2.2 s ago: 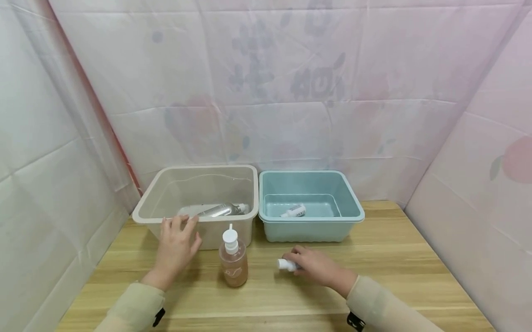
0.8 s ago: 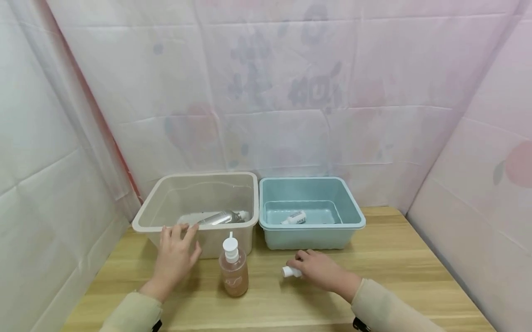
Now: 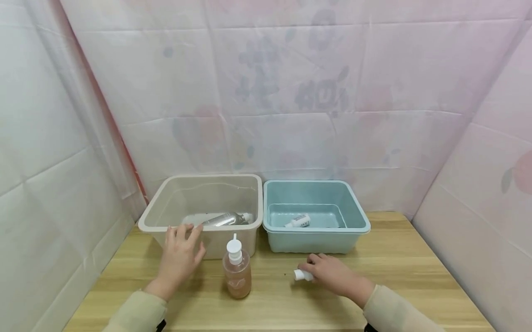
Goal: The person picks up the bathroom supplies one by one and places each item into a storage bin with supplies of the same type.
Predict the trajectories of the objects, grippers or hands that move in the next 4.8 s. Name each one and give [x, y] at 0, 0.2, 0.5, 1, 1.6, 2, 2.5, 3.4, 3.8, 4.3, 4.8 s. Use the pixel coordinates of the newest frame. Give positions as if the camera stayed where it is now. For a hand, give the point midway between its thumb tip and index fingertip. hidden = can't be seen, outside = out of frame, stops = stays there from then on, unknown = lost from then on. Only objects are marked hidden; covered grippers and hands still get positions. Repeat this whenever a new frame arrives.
small white bottle: [307, 275] [308, 274] [307, 274] [307, 274] [306, 270] [306, 271] [309, 271] [313, 270] stops
right hand: [311, 280] [313, 279] [312, 277] [312, 275] [311, 274] [311, 274] [315, 274] [318, 272] stops

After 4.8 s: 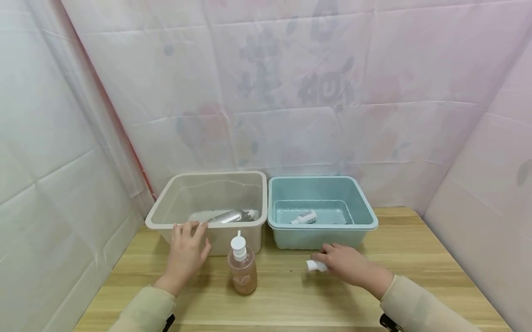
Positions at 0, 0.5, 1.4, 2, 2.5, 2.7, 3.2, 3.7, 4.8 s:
small white bottle: [319, 266] [321, 264] [320, 263] [323, 261] [322, 258] [322, 258] [323, 259] [324, 257] [330, 251]
right hand: [325, 268] [327, 267] [326, 267] [329, 266] [328, 261] [329, 260] [329, 262] [330, 260] [336, 257]

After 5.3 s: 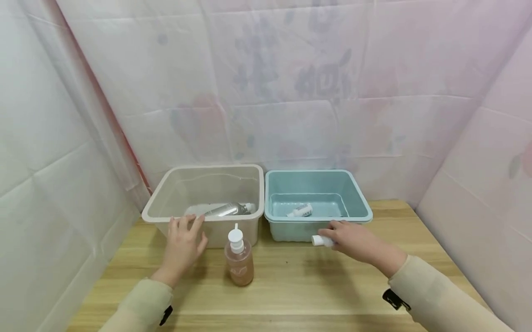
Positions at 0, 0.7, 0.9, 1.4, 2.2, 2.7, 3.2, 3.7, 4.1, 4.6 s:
small white bottle: [326, 241] [324, 239] [324, 238] [326, 235] [327, 232] [327, 232] [327, 229] [326, 224] stops
right hand: [332, 243] [330, 242] [330, 241] [332, 238] [333, 236] [334, 234] [333, 231] [333, 227] stops

